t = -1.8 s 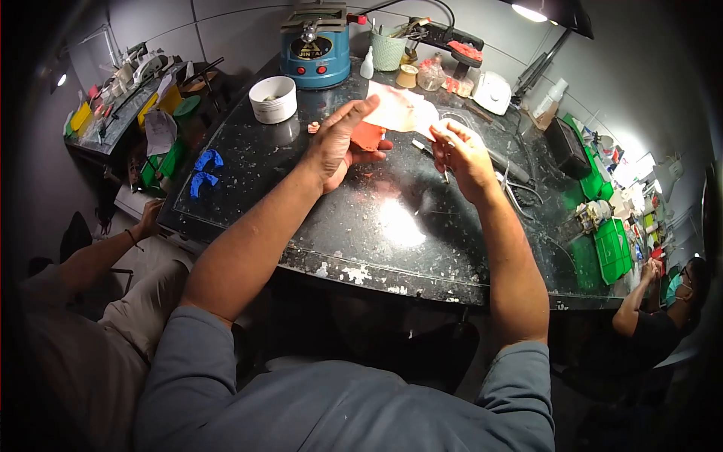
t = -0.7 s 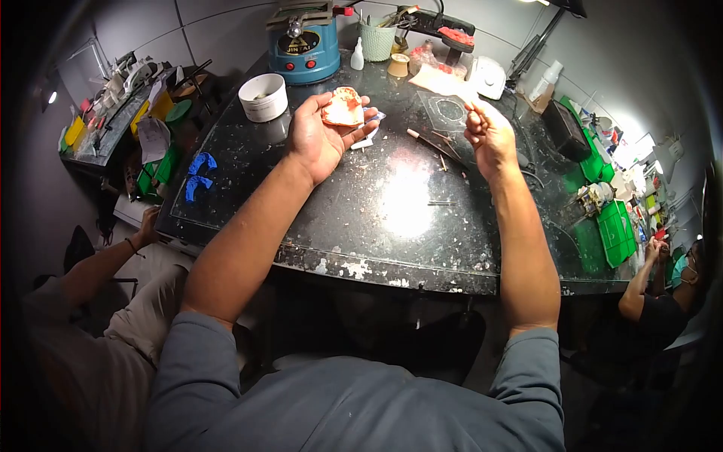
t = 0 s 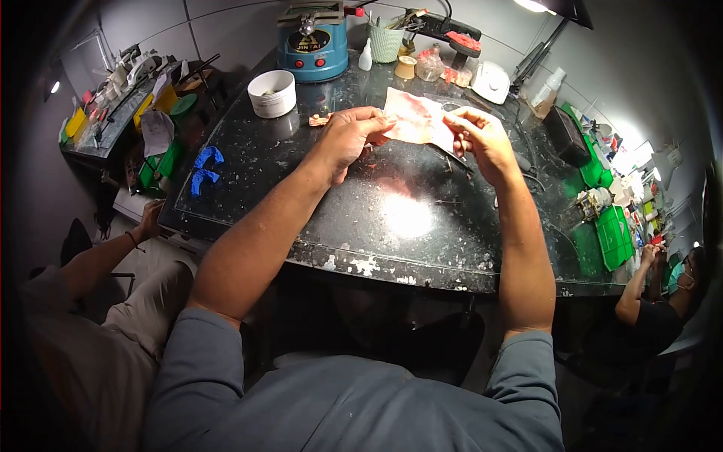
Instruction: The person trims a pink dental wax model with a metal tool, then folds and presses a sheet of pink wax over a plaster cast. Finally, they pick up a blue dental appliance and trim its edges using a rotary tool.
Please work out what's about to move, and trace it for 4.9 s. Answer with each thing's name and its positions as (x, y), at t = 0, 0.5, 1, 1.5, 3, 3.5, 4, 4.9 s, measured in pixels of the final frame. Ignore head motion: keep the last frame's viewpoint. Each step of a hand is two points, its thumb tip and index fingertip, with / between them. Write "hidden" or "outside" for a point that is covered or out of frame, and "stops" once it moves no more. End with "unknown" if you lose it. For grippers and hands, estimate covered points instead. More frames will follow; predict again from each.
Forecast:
pink wax sheet: (418, 119) (446, 86) (400, 94) (409, 93) (337, 39) (351, 40) (362, 40) (361, 40)
full-palate pinkish plaster dental cast: (383, 131) (402, 149) (392, 173) stops
round glass spirit lamp: (429, 67) (429, 67) (429, 67) (429, 67) (383, 90) (378, 94) (383, 94) (359, 109)
left hand: (392, 116)/(393, 125) (398, 138)/(402, 137) (402, 113)/(407, 113) (379, 99)/(380, 86) (308, 48)/(309, 37) (315, 47)/(309, 36) (326, 49)/(320, 34) (331, 54)/(331, 41)
right hand: (449, 116)/(446, 121) (480, 105)/(473, 102) (427, 127)/(413, 127) (441, 110)/(433, 97) (373, 110)/(399, 73) (367, 116)/(396, 74) (374, 113)/(403, 72) (349, 132)/(372, 85)

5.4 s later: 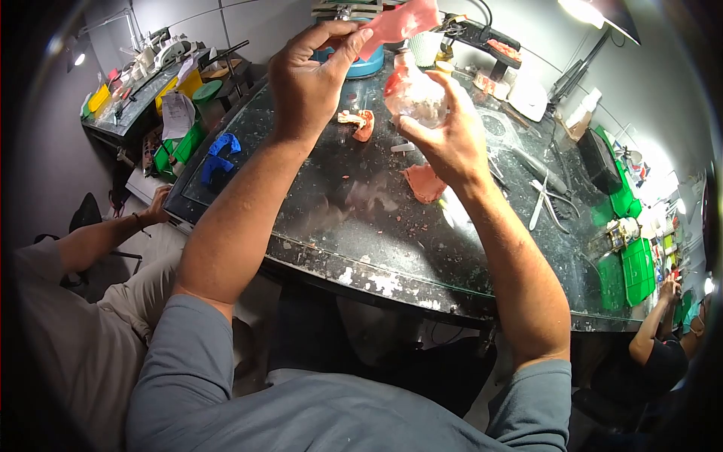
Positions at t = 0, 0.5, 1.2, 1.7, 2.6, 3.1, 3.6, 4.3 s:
pink wax sheet: (401, 23) (419, 55) (482, 95) (483, 75) (432, 114) stops
full-palate pinkish plaster dental cast: (424, 183) (424, 183) (424, 183) (431, 140) (415, 143) (412, 146) (414, 146) hidden
round glass spirit lamp: (415, 95) (474, 88) (450, 86) stops
left hand: (363, 38)/(361, 25) (381, 55)/(388, 44) (421, 102)/(435, 69) (429, 128)/(423, 124) (427, 116)/(434, 116) (423, 118)/(429, 121) (427, 125)/(428, 114) (434, 128)/(437, 121)
right hand: (397, 122)/(428, 78) (459, 92)/(487, 77) (504, 112)/(489, 106) (518, 111)/(502, 97) (468, 122)/(461, 119) (462, 122)/(457, 118) (441, 134)/(433, 122) (452, 130)/(443, 133)

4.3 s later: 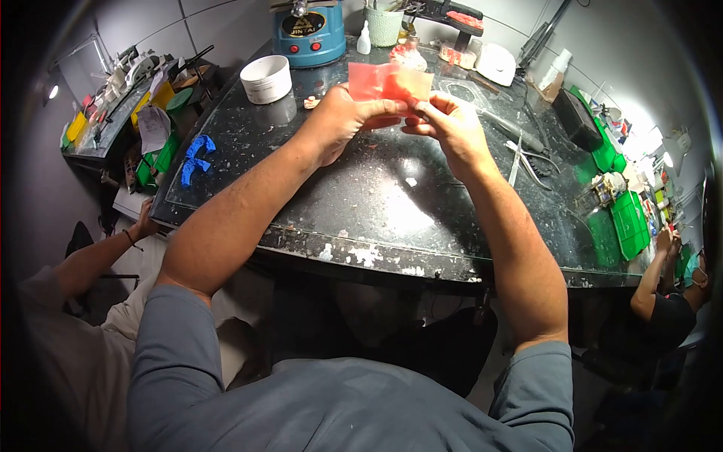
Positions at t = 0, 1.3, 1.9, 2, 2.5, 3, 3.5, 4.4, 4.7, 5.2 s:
pink wax sheet: (390, 87) (381, 86) (379, 86) (373, 83) (378, 96) (382, 97) (384, 91) (373, 69) (393, 74) (395, 73)
left hand: (394, 98)/(398, 93) (379, 94)/(396, 107) (375, 81)/(373, 59) (369, 79)/(367, 56) (370, 92)/(371, 77) (374, 93)/(374, 77) (379, 92)/(376, 74) (378, 79)/(381, 64) (382, 76)/(389, 74) (379, 75)/(389, 74)
right hand: (413, 99)/(406, 104) (423, 93)/(405, 84) (422, 112)/(410, 71) (421, 110)/(402, 74) (393, 116)/(381, 84) (405, 103)/(389, 82) (422, 94)/(405, 83) (425, 84)/(416, 68) (417, 85)/(409, 76) (412, 86)/(405, 79)

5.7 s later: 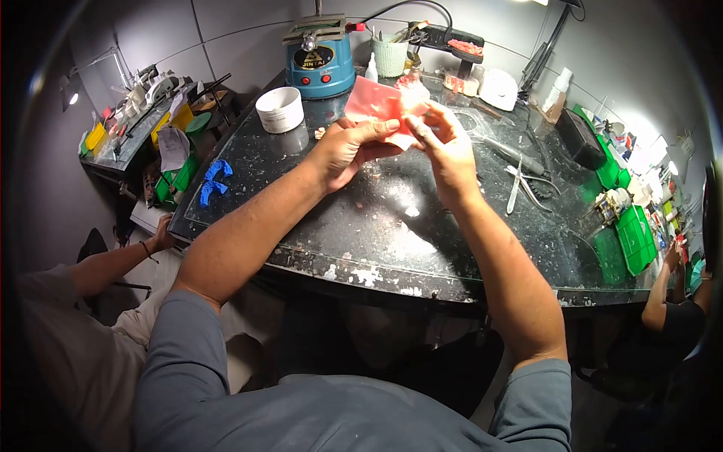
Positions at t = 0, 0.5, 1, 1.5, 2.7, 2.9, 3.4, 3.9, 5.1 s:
left hand: (390, 119)/(400, 119) (391, 123)/(397, 121) (388, 115)/(392, 107) (368, 118)/(385, 108) (381, 110)/(396, 113) (381, 116)/(389, 120) (377, 118)/(389, 126) (379, 113)/(367, 123) (371, 105)/(375, 122)
right hand: (414, 115)/(415, 105) (408, 122)/(411, 103) (395, 126)/(398, 111) (396, 136)/(390, 115) (393, 133)/(400, 122) (393, 133)/(413, 101) (395, 139)/(401, 110) (467, 106)/(483, 81) (401, 122)/(398, 110)

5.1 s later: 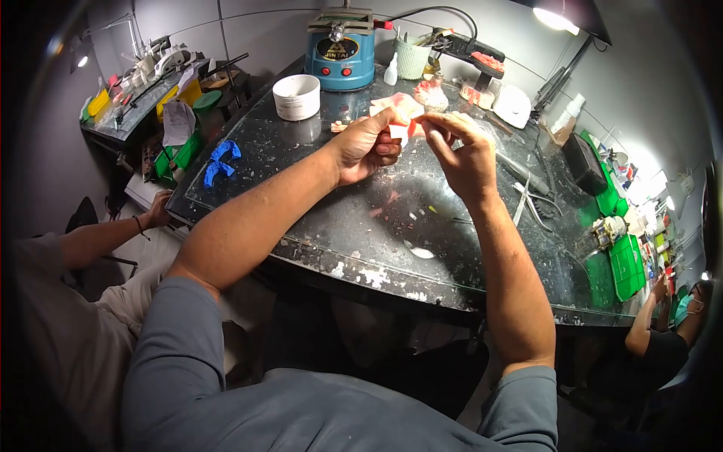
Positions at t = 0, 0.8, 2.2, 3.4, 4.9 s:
pink wax sheet: (398, 115) (404, 115) (390, 112) (389, 137) (450, 98)
full-palate pinkish plaster dental cast: hidden hidden (394, 124) (387, 149) (387, 111)
left hand: (397, 106)/(399, 124) (399, 117)/(414, 117) (383, 102)/(411, 110) (378, 117)/(401, 131) (380, 94)/(394, 96)
right hand: (426, 128)/(425, 115) (434, 121)/(431, 114) (412, 150)/(407, 125) (424, 139)/(422, 122) (454, 121)/(459, 114)

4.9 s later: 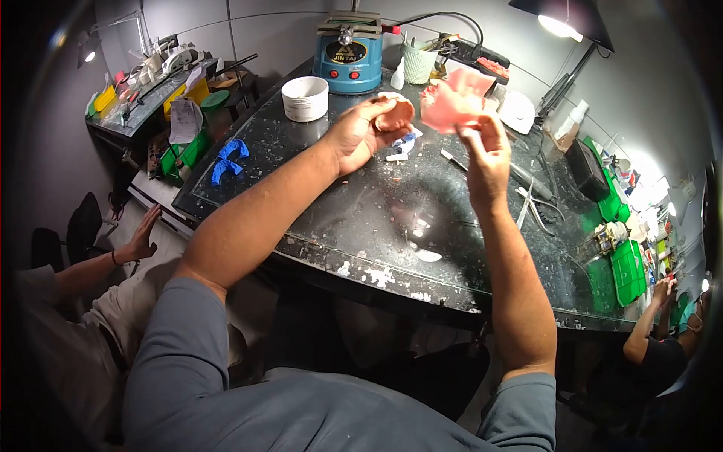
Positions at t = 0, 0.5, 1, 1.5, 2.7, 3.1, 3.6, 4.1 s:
pink wax sheet: (456, 102) (455, 99) (569, 127) (587, 169) hidden (574, 203) stops
full-palate pinkish plaster dental cast: (394, 114) (333, 70) (324, 61) (315, 64) (190, 147) (318, 147) (307, 140) (295, 133)
horseshoe-shaped orange dental cast: hidden (356, 135) (356, 135) (356, 135) (356, 135) (356, 135) (349, 131) (327, 123)
left hand: (388, 97)/(401, 100) (335, 68)/(337, 56) (320, 54)/(334, 57) (291, 56)/(318, 46) (192, 151)/(190, 133) (328, 160)/(311, 130) (361, 135)/(363, 122) (403, 132)/(406, 119)
right hand: (460, 125)/(465, 118) (469, 121)/(468, 110) (573, 141)/(576, 135) (585, 174)/(582, 162) (557, 135)/(559, 126) (534, 133)/(535, 126) (516, 138)/(513, 131) (539, 148)/(539, 147)

